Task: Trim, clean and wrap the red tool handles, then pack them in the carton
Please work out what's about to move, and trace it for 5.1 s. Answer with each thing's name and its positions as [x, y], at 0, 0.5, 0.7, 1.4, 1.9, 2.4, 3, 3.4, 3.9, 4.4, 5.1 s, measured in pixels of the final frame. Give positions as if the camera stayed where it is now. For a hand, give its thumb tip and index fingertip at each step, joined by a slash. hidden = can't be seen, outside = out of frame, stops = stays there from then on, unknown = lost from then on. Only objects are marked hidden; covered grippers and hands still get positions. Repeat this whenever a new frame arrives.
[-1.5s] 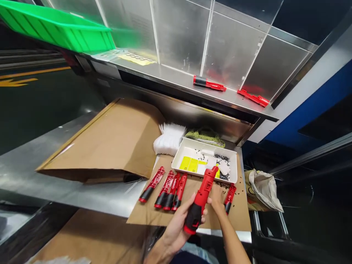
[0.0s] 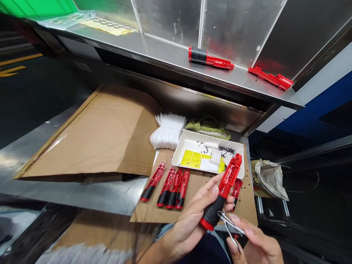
red tool handle with black grip: [222, 191] [225, 195] [227, 197] [230, 196] [230, 197] [231, 197] [232, 199] stops
metal nail clipper: [230, 226] [232, 230] [232, 230] [235, 230] [238, 230] [249, 238] [239, 233] [239, 235] [239, 237] [254, 248] [240, 235]
left hand: [221, 186]/[225, 176] [228, 191]/[228, 179] [230, 192]/[231, 180] [233, 189]/[235, 180] [231, 190]/[236, 181] [234, 191]/[237, 182] [234, 194]/[238, 183] [234, 195]/[238, 184] [236, 198]/[238, 184] [237, 199]/[238, 185] [239, 200]/[237, 183]
right hand: [233, 239]/[243, 235] [229, 244]/[241, 242] [235, 242]/[245, 240] unknown

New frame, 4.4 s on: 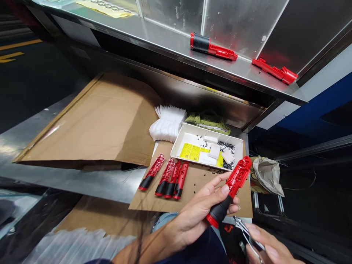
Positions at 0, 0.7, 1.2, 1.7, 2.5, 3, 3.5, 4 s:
red tool handle with black grip: [230, 191] [229, 190] [230, 191] [226, 183] [194, 174] [198, 192] [200, 195] [207, 215]
metal nail clipper: [247, 235] [234, 223] [237, 223] [281, 230] [216, 194] stops
left hand: [233, 188]/[235, 177] [235, 189]/[233, 175] [233, 185]/[237, 177] [223, 176]/[235, 177] [206, 183]/[209, 162] [214, 204]/[212, 188] [219, 208]/[222, 189] unknown
right hand: [238, 242]/[247, 238] [234, 233]/[243, 234] [236, 237]/[248, 235] [268, 230]/[279, 219] [240, 193]/[231, 189] [231, 202]/[226, 204] [232, 202]/[230, 208] [229, 197]/[230, 204]

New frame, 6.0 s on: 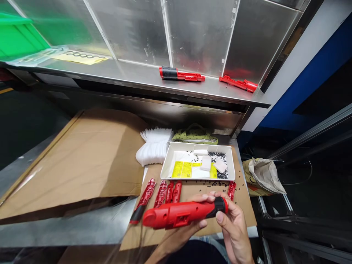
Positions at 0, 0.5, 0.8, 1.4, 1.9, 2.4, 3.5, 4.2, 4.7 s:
red tool handle with black grip: [186, 213] [187, 210] [180, 202] [189, 190] [186, 170] [189, 153] [203, 182] [204, 183] [206, 181]
white wiping pad: [221, 166] [221, 166] [221, 166] [221, 166] [221, 166] [220, 165] [212, 170] [199, 183] [203, 180]
left hand: [205, 223]/[206, 199] [206, 216]/[206, 195] [196, 210]/[194, 187] [186, 193]/[193, 174] [197, 179]/[202, 166] [194, 161]/[198, 155] [198, 171]/[214, 182] [191, 170]/[208, 171] unknown
right hand: [217, 214]/[213, 198] [223, 207]/[216, 199] [229, 198]/[218, 195] [219, 211]/[216, 210] [233, 201]/[230, 199] [220, 166]/[221, 163] [215, 179]/[210, 173] [211, 179]/[205, 180] [213, 177]/[208, 178]

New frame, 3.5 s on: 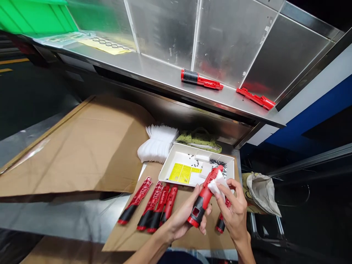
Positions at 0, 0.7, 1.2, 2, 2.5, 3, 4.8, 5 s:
red tool handle with black grip: [206, 196] [206, 196] [208, 194] [212, 192] [211, 196] [211, 207] hidden outside
white wiping pad: [218, 185] [203, 198] [208, 194] [224, 179] [227, 178] [239, 173] [240, 215] [227, 256]
left hand: [203, 183]/[216, 197] [195, 180]/[210, 182] unknown
right hand: [220, 195]/[215, 187] [216, 195]/[209, 194] [219, 193]/[213, 193] [226, 180]/[221, 187] [231, 176]/[226, 182] [239, 179]/[234, 183] [247, 204]/[235, 201] [230, 252]/[222, 243]

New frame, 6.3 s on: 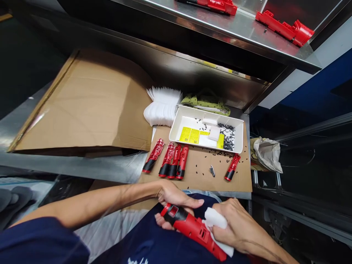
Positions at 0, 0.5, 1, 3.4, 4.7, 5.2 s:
red tool handle with black grip: [193, 230] [193, 231] [192, 228] [202, 168] hidden hidden
white wiping pad: [219, 229] [223, 233] [222, 229] [225, 131] stops
right hand: [215, 231]/[222, 229] [215, 236]/[223, 232] [214, 235]/[222, 231] [192, 192]/[195, 193] unknown

